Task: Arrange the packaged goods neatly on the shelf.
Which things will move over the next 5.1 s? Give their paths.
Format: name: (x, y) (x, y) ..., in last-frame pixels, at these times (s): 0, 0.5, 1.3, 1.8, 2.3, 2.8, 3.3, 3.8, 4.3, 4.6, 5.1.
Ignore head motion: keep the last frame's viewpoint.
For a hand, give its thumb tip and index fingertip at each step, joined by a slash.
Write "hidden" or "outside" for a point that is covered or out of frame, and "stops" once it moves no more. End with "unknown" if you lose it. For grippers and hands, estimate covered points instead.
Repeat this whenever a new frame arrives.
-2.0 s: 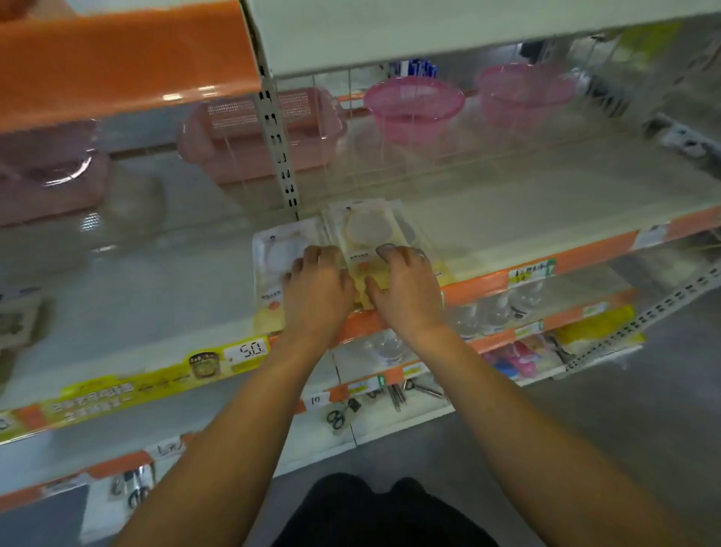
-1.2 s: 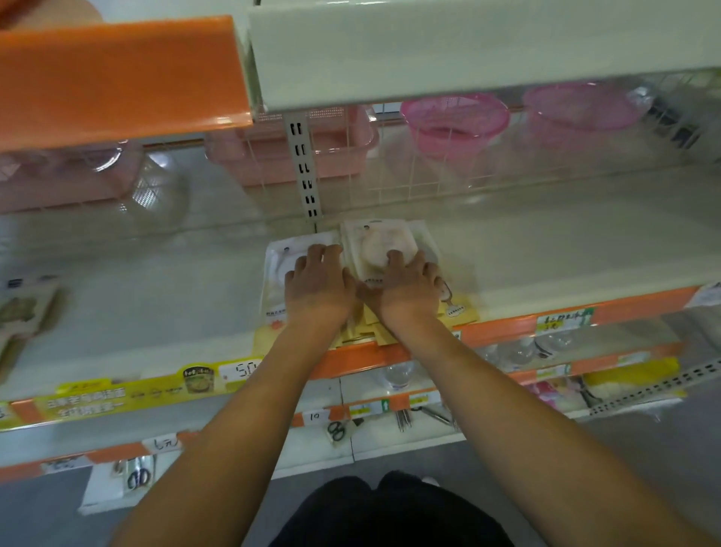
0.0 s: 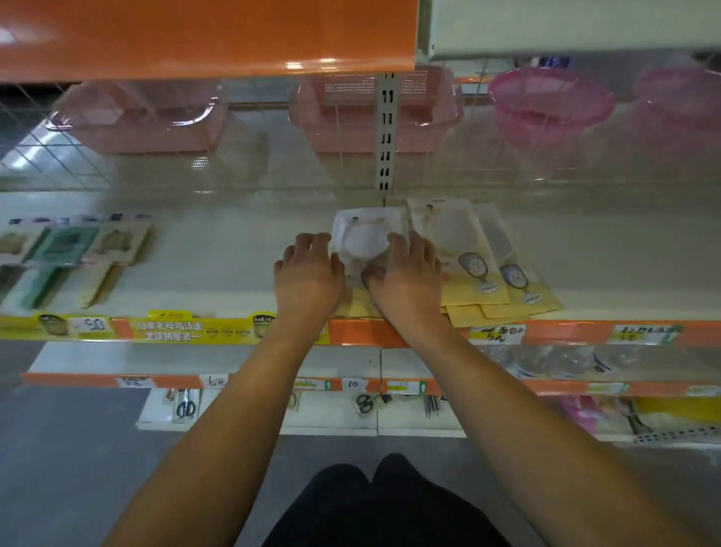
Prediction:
white hand mirror packet: (370, 259) (374, 261) (329, 246) (234, 252) (213, 259) (204, 259) (204, 259) (190, 261) (181, 263) stops
left hand: (333, 262)/(325, 243) (278, 251)/(280, 232) (218, 240)/(220, 220) (153, 237)/(155, 218) (145, 244)/(148, 227) (145, 246)/(149, 230) (132, 252)/(132, 234) (144, 247)/(143, 226) (227, 240)/(230, 220) (233, 239)/(236, 220) (242, 245)/(244, 226)
right hand: (372, 268)/(393, 246) (314, 267)/(355, 240) (288, 249)/(315, 228) (188, 249)/(223, 228) (175, 259)/(199, 246) (161, 270)/(186, 258) (156, 273)/(182, 249) (165, 253)/(189, 219) (267, 255)/(305, 230) (256, 263)/(315, 239) (273, 266)/(304, 252)

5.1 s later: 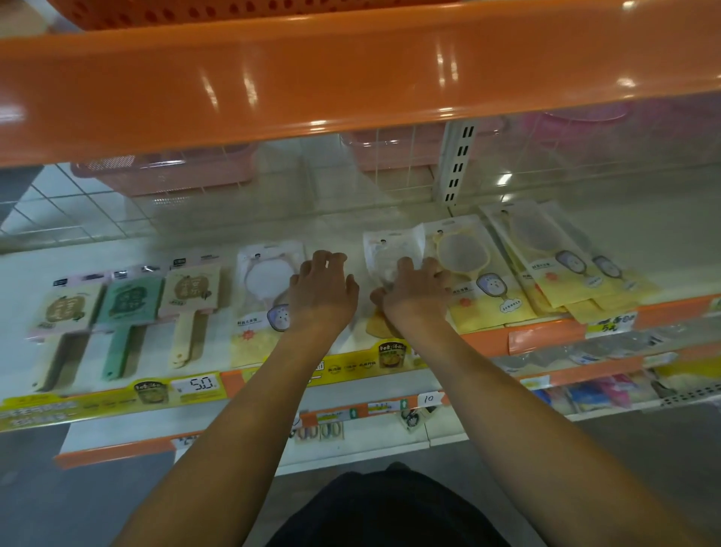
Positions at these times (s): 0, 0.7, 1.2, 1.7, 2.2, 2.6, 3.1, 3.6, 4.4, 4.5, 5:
pale blue hand mirror packet: (399, 280) (301, 279) (262, 295) (269, 296) stops
yellow hand mirror packet: (474, 271) (474, 271) (474, 271) (474, 271) (474, 271) (474, 271) (468, 268) (456, 271) (432, 263) (430, 262) (399, 268)
left hand: (349, 273)/(340, 254) (249, 305)/(238, 290) (216, 308)/(210, 294) (232, 299)/(225, 281) (358, 274)/(351, 251) (422, 273)/(414, 251) (436, 272)/(427, 254) (433, 273)/(424, 253) (416, 254)/(409, 240) (416, 254)/(406, 240) (384, 259)/(376, 244)
right hand: (377, 290)/(402, 272) (281, 293)/(309, 264) (260, 295)/(277, 283) (263, 296)/(283, 283) (381, 280)/(402, 254) (439, 283)/(462, 255) (437, 285)/(473, 271) (442, 286)/(472, 262) (426, 287)/(453, 247) (424, 277)/(450, 245) (413, 263)/(426, 239)

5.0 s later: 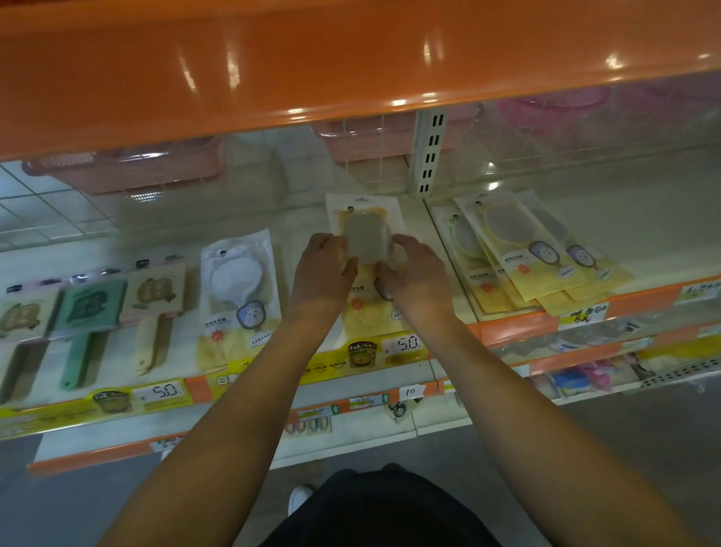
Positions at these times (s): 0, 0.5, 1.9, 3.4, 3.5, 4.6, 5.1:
yellow hand mirror packet: (370, 265) (349, 267) (314, 287) stops
left hand: (352, 256)/(344, 240) (313, 255)/(318, 239) (236, 273)/(236, 255) (215, 279)/(211, 259) (222, 279)/(218, 256) (457, 257)/(445, 239) (474, 248)/(461, 230)
right hand: (382, 260)/(395, 234) (326, 288)/(362, 233) (297, 292)/(301, 260) (239, 312)/(251, 270) (246, 305)/(258, 264) (479, 266)/(483, 242) (499, 263)/(522, 235)

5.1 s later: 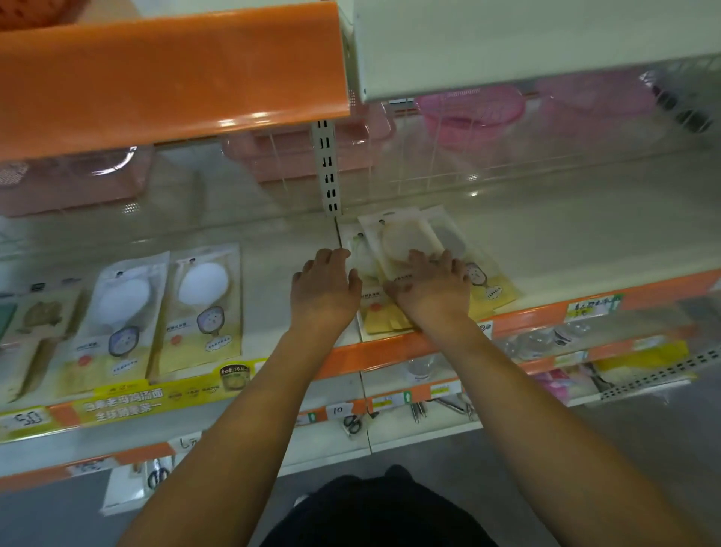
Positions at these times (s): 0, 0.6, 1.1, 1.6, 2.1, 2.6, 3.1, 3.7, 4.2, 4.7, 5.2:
yellow hand mirror packet: (418, 259) (414, 265) (387, 262) (288, 287) (205, 306) (203, 306) (201, 308) stops
left hand: (351, 269)/(345, 251) (345, 272)/(339, 255) (322, 269)/(316, 253) (213, 287)/(210, 270) (109, 309)/(109, 291) (117, 307)/(118, 290) (117, 310)/(117, 292) (105, 314)/(103, 295) (220, 288)/(219, 268) (329, 273)/(326, 256) (361, 271)/(356, 253)
right hand: (385, 282)/(415, 253) (379, 282)/(418, 256) (369, 270)/(390, 244) (262, 291)/(279, 261) (171, 307)/(190, 286) (169, 317)/(190, 285) (167, 322)/(190, 286) (129, 335)/(150, 297) (249, 287)/(271, 254) (366, 279)/(388, 253) (414, 269)/(444, 249)

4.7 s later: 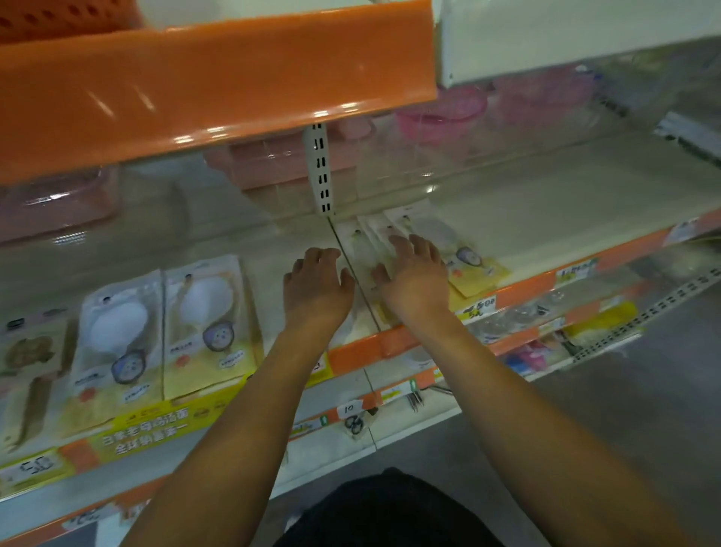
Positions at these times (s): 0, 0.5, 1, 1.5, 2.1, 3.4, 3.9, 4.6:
green hand mirror packet: (446, 248) (446, 247) (437, 252) (425, 260) (417, 261) (288, 296) stops
left hand: (343, 267)/(336, 252) (373, 263)/(363, 247) (380, 262)/(371, 247) (373, 262)/(362, 247) (352, 267)/(344, 253) (202, 302)/(193, 286) (210, 299)/(203, 284) (320, 267)/(312, 249)
right hand: (379, 269)/(395, 243) (419, 256)/(441, 235) (414, 265)/(429, 252) (401, 270)/(422, 240) (400, 266)/(418, 242) (258, 300)/(284, 269) (262, 307)/(267, 283) (350, 262)/(365, 232)

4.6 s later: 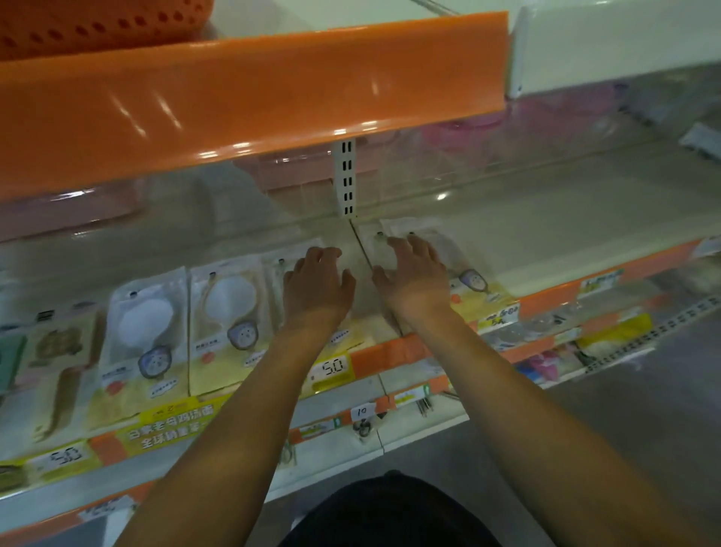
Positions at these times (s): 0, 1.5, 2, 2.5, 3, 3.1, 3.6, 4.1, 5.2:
beige hand mirror packet: (448, 268) (453, 266) (368, 268) (311, 288) (305, 299) stops
left hand: (346, 270)/(337, 251) (379, 266)/(369, 251) (303, 281)/(293, 265) (240, 304)/(232, 288) (233, 304)/(225, 286) (241, 300)/(233, 282) (326, 275)/(317, 257) (369, 265)/(359, 249) (375, 263)/(367, 252)
right hand: (375, 266)/(390, 235) (428, 270)/(449, 251) (347, 271)/(365, 250) (286, 292)/(306, 269) (270, 302)/(300, 274) (269, 297)/(303, 271) (361, 268)/(387, 240) (404, 268)/(437, 237) (416, 270)/(432, 256)

